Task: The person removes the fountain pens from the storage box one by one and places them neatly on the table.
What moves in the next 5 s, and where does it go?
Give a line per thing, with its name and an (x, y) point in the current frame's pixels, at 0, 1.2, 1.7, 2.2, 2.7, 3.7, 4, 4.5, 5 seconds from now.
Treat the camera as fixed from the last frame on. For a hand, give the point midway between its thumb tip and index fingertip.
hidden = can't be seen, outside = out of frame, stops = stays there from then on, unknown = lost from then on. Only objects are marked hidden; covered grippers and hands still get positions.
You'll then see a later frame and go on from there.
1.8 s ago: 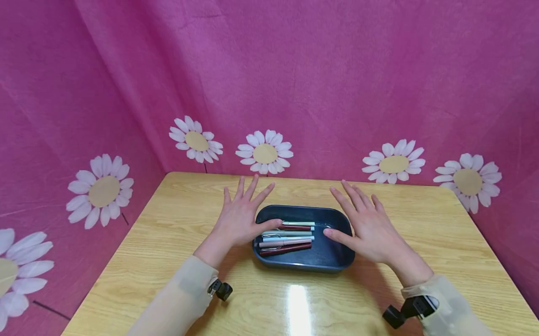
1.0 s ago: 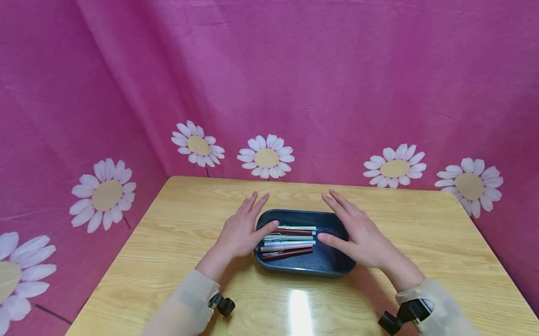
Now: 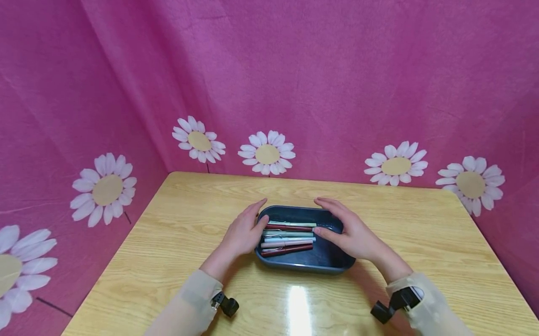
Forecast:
right hand: (316, 214) (305, 214) (304, 216) (301, 218) (297, 220) (292, 222) stops

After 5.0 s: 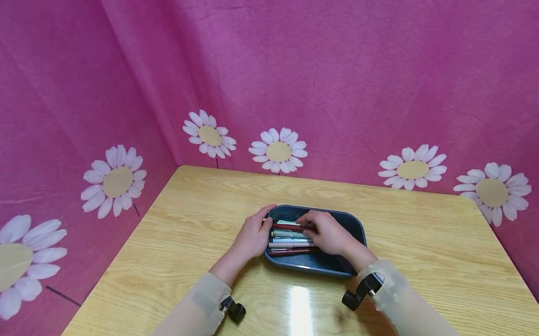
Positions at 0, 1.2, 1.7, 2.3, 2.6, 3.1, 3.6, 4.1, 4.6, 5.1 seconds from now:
dark red fountain pen: (296, 228) (303, 224) (315, 225) (330, 223) (342, 224) (372, 224) (391, 225) (406, 227) (410, 231) (404, 229)
right hand: (302, 225) (308, 222) (319, 224) (334, 223) (344, 223) (369, 224) (386, 225) (400, 225) (404, 227) (398, 225)

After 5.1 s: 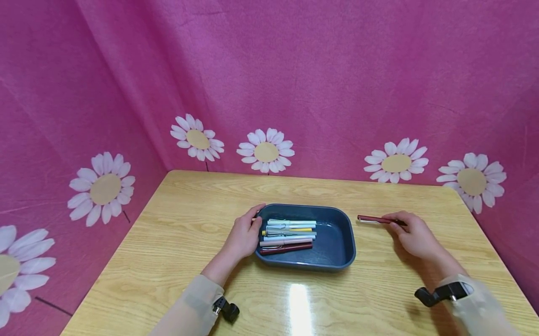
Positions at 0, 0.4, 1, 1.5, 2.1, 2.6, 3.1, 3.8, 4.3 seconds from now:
right hand: (384, 218) (382, 221) (381, 220) (377, 213) (356, 207) (340, 208) (323, 212) (306, 215) (300, 220)

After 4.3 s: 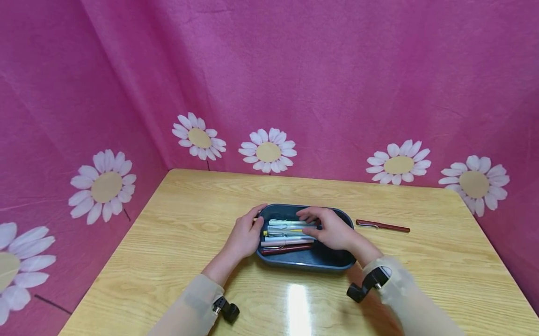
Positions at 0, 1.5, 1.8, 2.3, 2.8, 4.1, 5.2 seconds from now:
gray-green fountain pen: (292, 232) (290, 231) (289, 231) (292, 231) (293, 227) (317, 220) (378, 221)
right hand: (302, 220) (294, 230) (294, 230) (295, 226) (297, 226) (319, 221) (376, 222)

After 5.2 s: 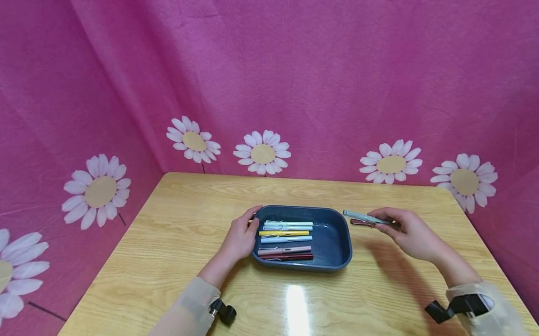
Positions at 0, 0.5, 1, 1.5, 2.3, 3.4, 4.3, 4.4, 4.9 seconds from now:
gray-green fountain pen: (371, 219) (381, 224) (382, 232) stops
right hand: (369, 220) (380, 226) (381, 231) (379, 232) (378, 233) (352, 221) (320, 217) (318, 217) (310, 218)

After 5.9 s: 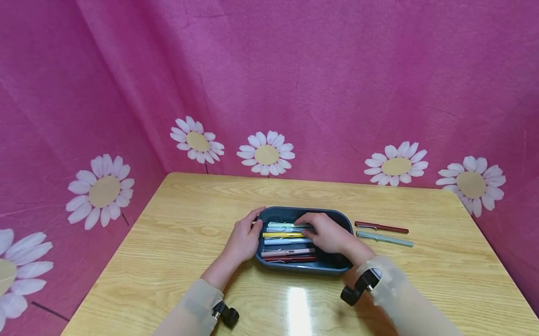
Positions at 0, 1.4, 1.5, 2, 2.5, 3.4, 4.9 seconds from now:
pale mint fountain pen: (291, 225) (292, 228) (292, 228) (289, 228) (293, 226) (307, 218) (330, 224)
right hand: (300, 226) (300, 229) (300, 230) (300, 226) (305, 224) (316, 218) (338, 224)

